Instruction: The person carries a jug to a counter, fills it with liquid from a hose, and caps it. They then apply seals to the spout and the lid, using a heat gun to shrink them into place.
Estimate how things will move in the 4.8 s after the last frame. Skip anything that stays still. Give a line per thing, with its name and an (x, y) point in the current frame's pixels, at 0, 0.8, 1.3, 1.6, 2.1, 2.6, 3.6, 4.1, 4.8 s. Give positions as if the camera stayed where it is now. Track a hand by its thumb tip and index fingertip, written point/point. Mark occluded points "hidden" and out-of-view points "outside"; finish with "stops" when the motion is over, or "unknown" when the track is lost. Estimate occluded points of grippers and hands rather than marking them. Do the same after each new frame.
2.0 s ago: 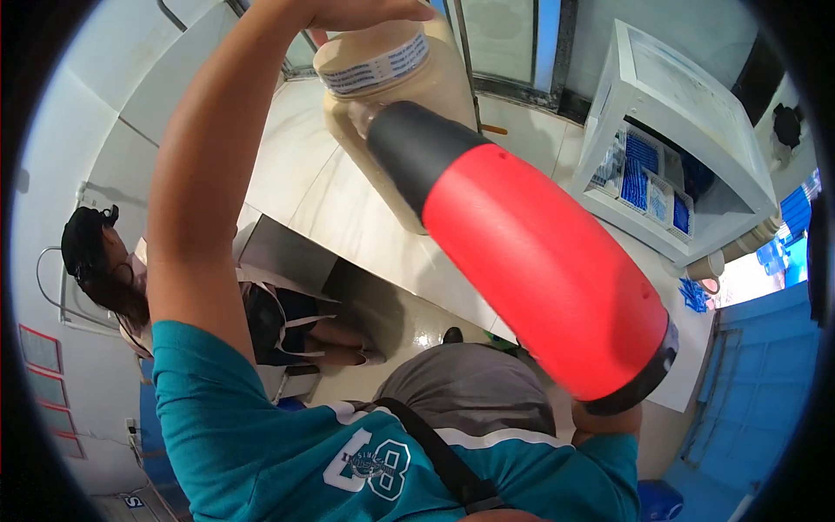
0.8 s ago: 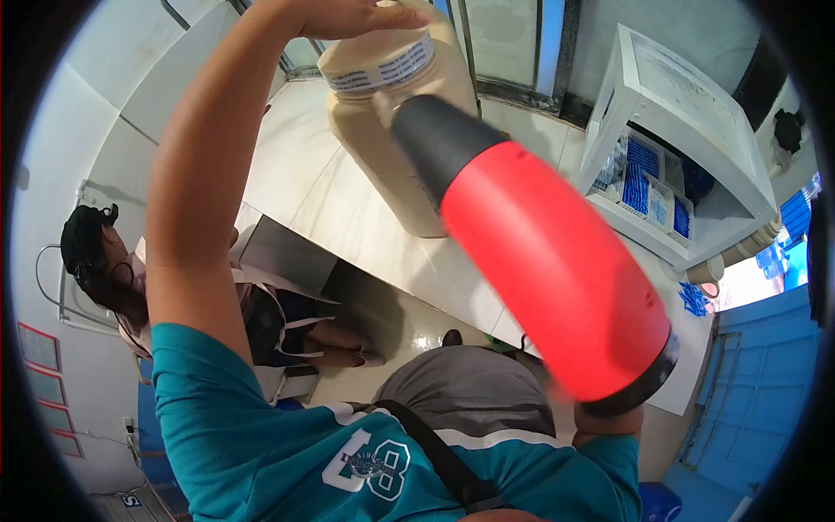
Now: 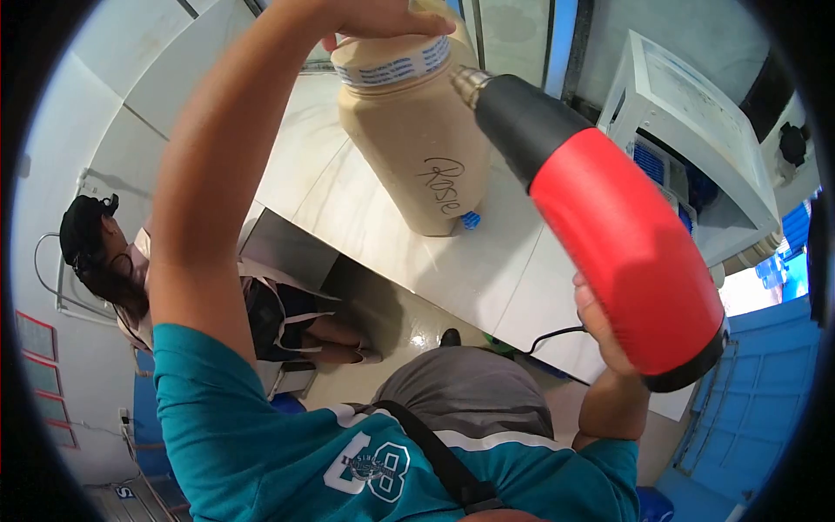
red and black heat gun: (607, 228) (661, 232) (640, 197) (631, 163) (760, 148) (707, 98) (732, 140) stops
large beige plastic jug: (415, 133) (415, 133) (415, 133) (415, 133) (415, 133) (424, 121) (426, 170) (467, 166) (416, 155)
left hand: (448, 37)/(406, 25) (365, 74)/outside (342, 70)/(297, 2) (386, 90)/outside (390, 77)/outside (429, 33)/(432, 21) (400, 89)/(382, 35) (443, 199)/(387, 123) (374, 181)/(292, 145)
right hand: (595, 288)/(602, 255) (640, 304)/(641, 260) (638, 258)/(620, 227) (633, 235)/(617, 206) (753, 195)/(738, 163) (711, 119)/(725, 110) (492, 93)/(466, 107) (686, 205)/(683, 199) (697, 219)/(695, 218)

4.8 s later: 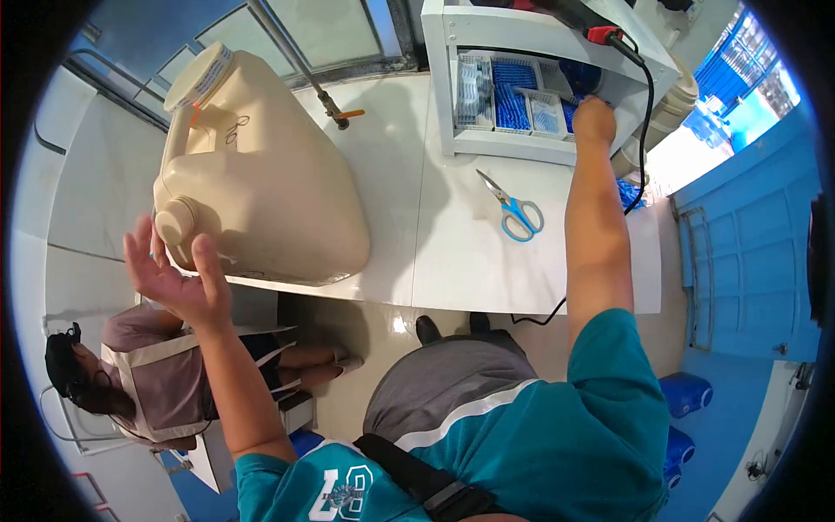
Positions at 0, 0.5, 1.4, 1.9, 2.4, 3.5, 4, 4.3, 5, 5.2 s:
red and black heat gun: (564, 10) (564, 10) (564, 10) (564, 10) (564, 10) (564, 10) (564, 10) outside outside outside
blue shrink seal sleeve: hidden (415, 174) (384, 240) (365, 230) (379, 231) (305, 244) (245, 241) (161, 225) (169, 224) (178, 216)
left hand: (190, 235)/(128, 242) (367, 223)/(344, 173) (365, 249)/(380, 231) (341, 225)/(354, 197) (354, 231)/(361, 207) (286, 243)/(280, 228) (223, 263)/(217, 244) (145, 243)/(140, 228) (185, 241)/(158, 206) (192, 240)/(160, 208)
right hand: (586, 105)/(585, 105) (424, 164)/(430, 150) (404, 221)/(391, 227) (386, 235)/(383, 235) (372, 217)/(379, 215) (316, 253)/(312, 260) (319, 218)/(327, 174) outside outside (591, 86)/(557, 24)

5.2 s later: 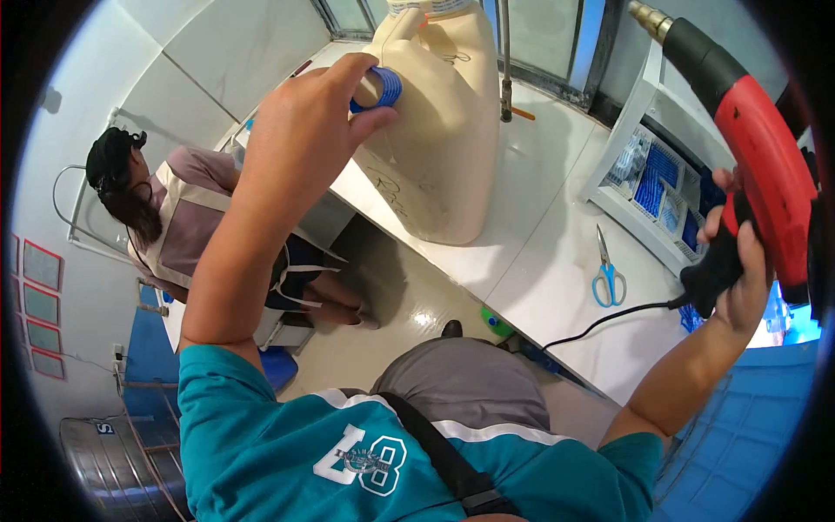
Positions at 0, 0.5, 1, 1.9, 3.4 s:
red and black heat gun: (754, 150) (669, 210) (635, 210) (597, 201) (602, 219)
left hand: (381, 117)/(368, 69) (376, 111)/(392, 55) (381, 112)/(396, 46) (375, 114)/(388, 54) (353, 126)/(352, 72)
right hand: (744, 218)/(741, 162) (661, 305)/(653, 229) (614, 304)/(609, 255) (601, 295)/(577, 220) (602, 317)/(578, 239)

